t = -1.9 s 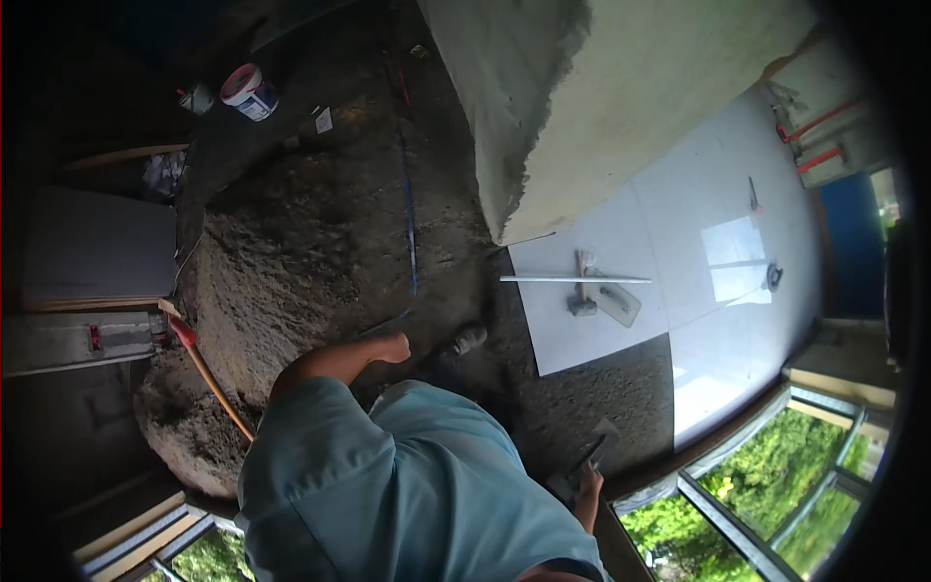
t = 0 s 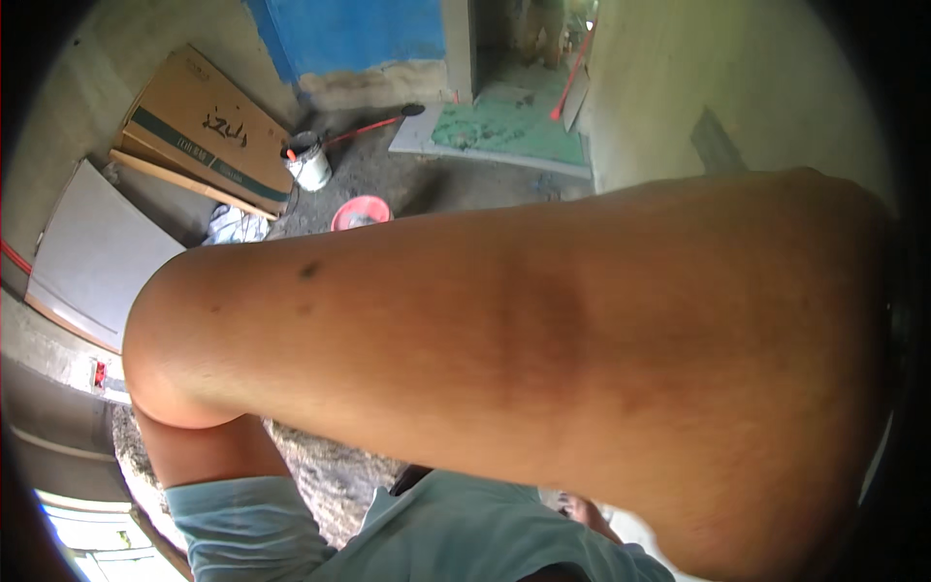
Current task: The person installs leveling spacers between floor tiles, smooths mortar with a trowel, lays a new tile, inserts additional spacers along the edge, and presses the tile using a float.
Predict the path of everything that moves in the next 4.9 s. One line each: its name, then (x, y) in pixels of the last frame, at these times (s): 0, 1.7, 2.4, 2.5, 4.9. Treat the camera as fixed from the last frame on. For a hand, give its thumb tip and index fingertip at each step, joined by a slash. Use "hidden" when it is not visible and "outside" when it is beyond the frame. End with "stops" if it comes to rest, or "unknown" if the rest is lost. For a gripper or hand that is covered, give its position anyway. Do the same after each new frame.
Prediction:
left hand: (494, 569)/(545, 355) (474, 125)/(470, 130) (487, 39)/(483, 42) (493, 39)/(489, 42) (441, 29)/(441, 31)
right hand: (561, 455)/(561, 461) (590, 103)/(593, 111) (561, 75)/(562, 79) (564, 77)/(567, 81) (458, 17)/(458, 18)

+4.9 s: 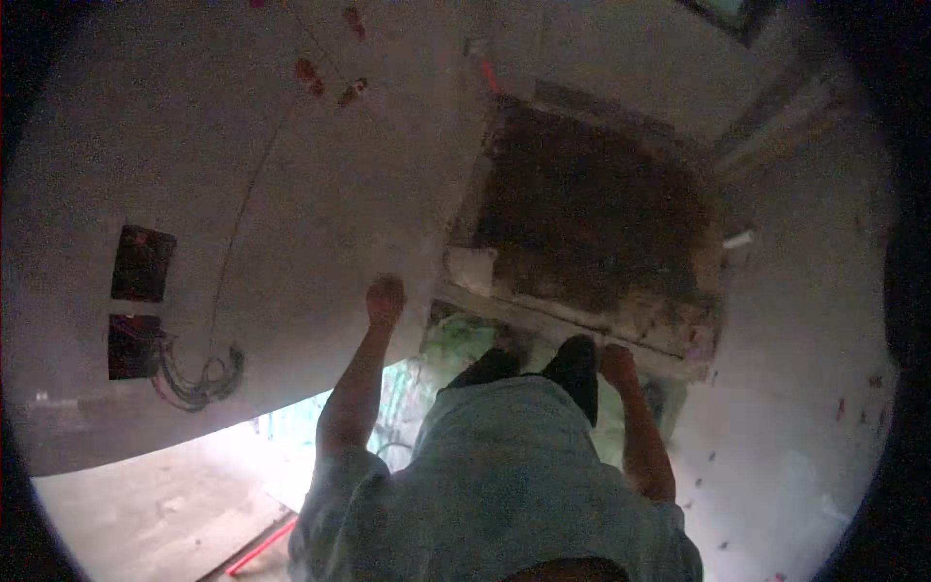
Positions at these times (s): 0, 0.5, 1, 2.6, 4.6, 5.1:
left hand: (411, 288)/(407, 286) (411, 118)/(409, 118) (432, 46)/(427, 57) outside (651, 122)/(647, 118) (651, 131)/(644, 130)
right hand: (605, 362)/(605, 360) (577, 157)/(557, 162) (539, 48)/(539, 51) (689, 125)/(696, 130) (650, 178)/(641, 179) (589, 123)/(582, 125)

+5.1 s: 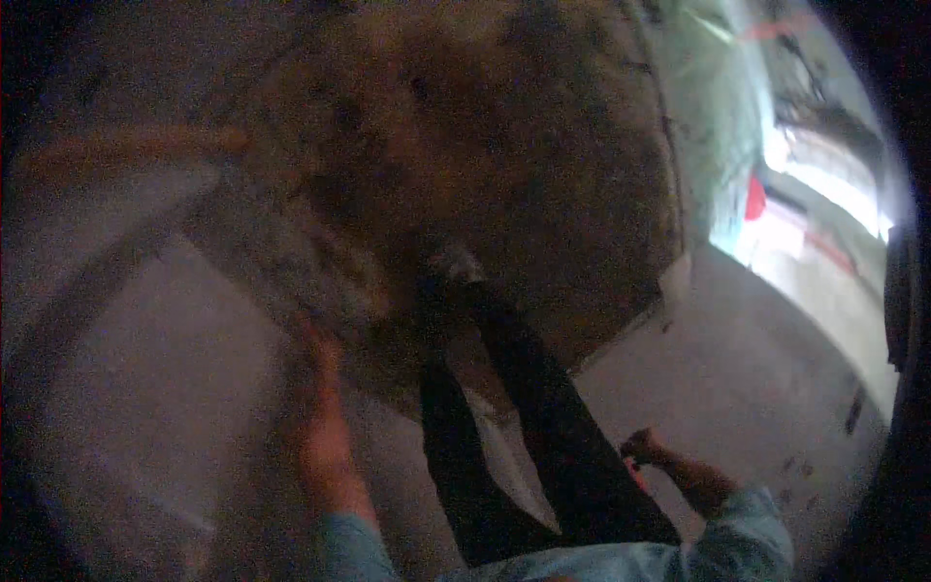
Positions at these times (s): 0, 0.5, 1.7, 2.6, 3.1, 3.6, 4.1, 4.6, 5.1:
left hand: (363, 317)/(361, 317) (495, 302)/(505, 296) unknown
right hand: (574, 397)/(574, 393) (605, 458)/(601, 454) (746, 329)/(738, 329) (846, 227)/(843, 226) (811, 205)/(809, 205) (830, 202)/(829, 203) (830, 172)/(828, 170) (827, 249)/(826, 247) (819, 264)/(819, 263)

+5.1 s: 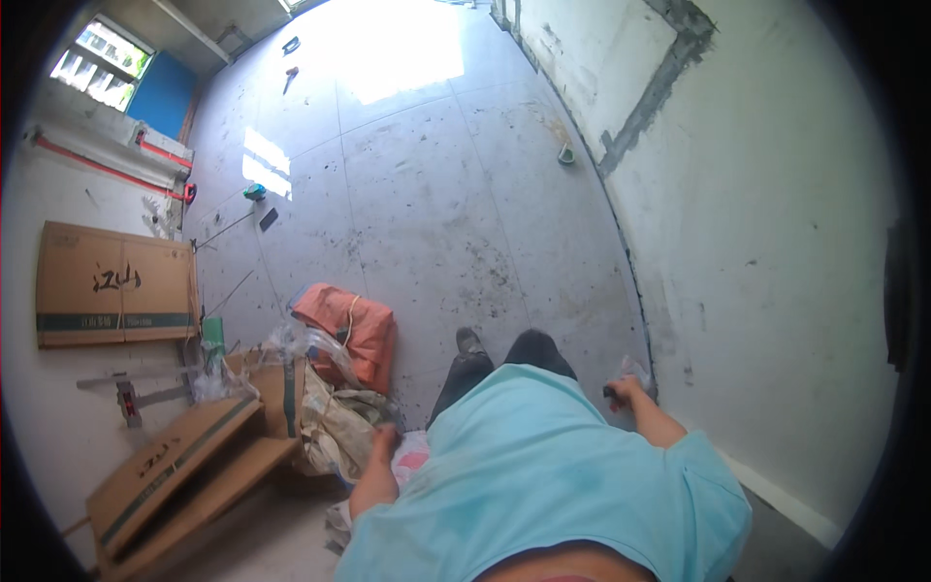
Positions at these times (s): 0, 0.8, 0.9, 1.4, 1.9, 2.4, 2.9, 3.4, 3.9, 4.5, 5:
red and black tile leveling spacer: (610, 391) (501, 117) (494, 103) (442, 48) (529, 75) (530, 106) (528, 87) (507, 76) (536, 87) stops
bunch of red and black leveling spacers: (615, 403) (512, 133) (504, 122) (518, 97) (526, 83) (526, 114) (523, 95) stops
left hand: (398, 418)/(398, 420) (378, 126)/(377, 131) (382, 99)/(381, 105) (376, 48)/(374, 51) (436, 58)/(435, 61) (471, 69)/(473, 61) (469, 67)/(473, 59) (507, 75)/(510, 79) (515, 87)/(525, 86) (516, 87)/(525, 85) (496, 90)/(509, 89)
right hand: (615, 384)/(620, 388) (496, 113)/(499, 120) (490, 102)/(492, 109) (442, 44)/(440, 52) (530, 74)/(530, 77) (531, 104)/(532, 108) (530, 87)/(531, 89) (511, 76)/(511, 78) (537, 86)/(538, 90) (537, 84)/(539, 88) (533, 79)/(535, 83)

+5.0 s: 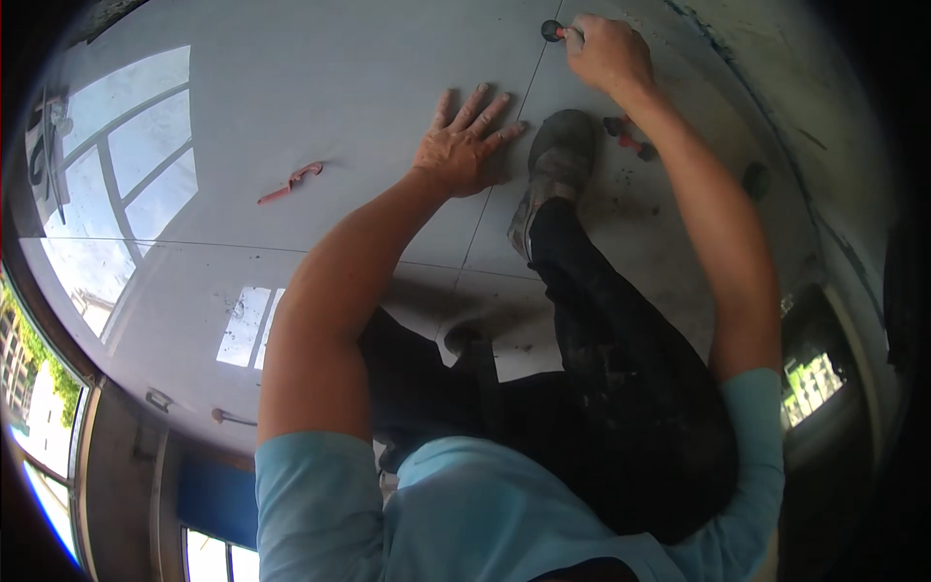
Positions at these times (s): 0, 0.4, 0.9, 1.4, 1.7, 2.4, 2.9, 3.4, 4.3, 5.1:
red and black tile leveling spacer: (559, 32) (505, 146) (533, 112) (571, 11) (581, 11) (528, 17) (242, 230) (141, 227) (112, 226) (110, 238)
left hand: (506, 174)/(523, 123) (467, 263)/(474, 216) (458, 265)/(472, 217) (458, 263)/(474, 220) (463, 261)/(483, 220) (470, 258)/(478, 206) (247, 233)/(246, 230) (145, 225)/(139, 227) (112, 221)/(104, 222) (110, 236)/(109, 233)
right hand: (568, 30)/(579, 34) (515, 140)/(526, 137) (554, 113)/(561, 112) (589, 13)/(597, 12) (598, 9)/(605, 8) (532, 18)/(541, 19) (269, 144)/(255, 119) (180, 100)/(156, 83) (152, 100)/(148, 76) unknown

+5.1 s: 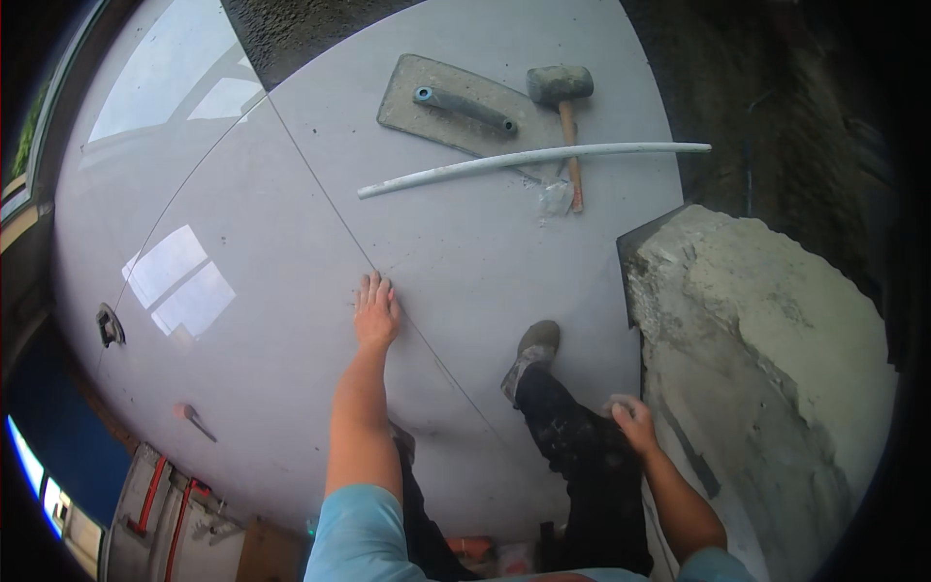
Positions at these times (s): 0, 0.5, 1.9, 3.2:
red and black tile leveling spacer: (390, 295) (441, 338) outside hidden
left hand: (396, 297)/(387, 282) (434, 354)/(413, 351) outside/(221, 6) (878, 242)/(879, 266)
right hand: (614, 406)/(609, 399) (544, 559)/(541, 545) unknown

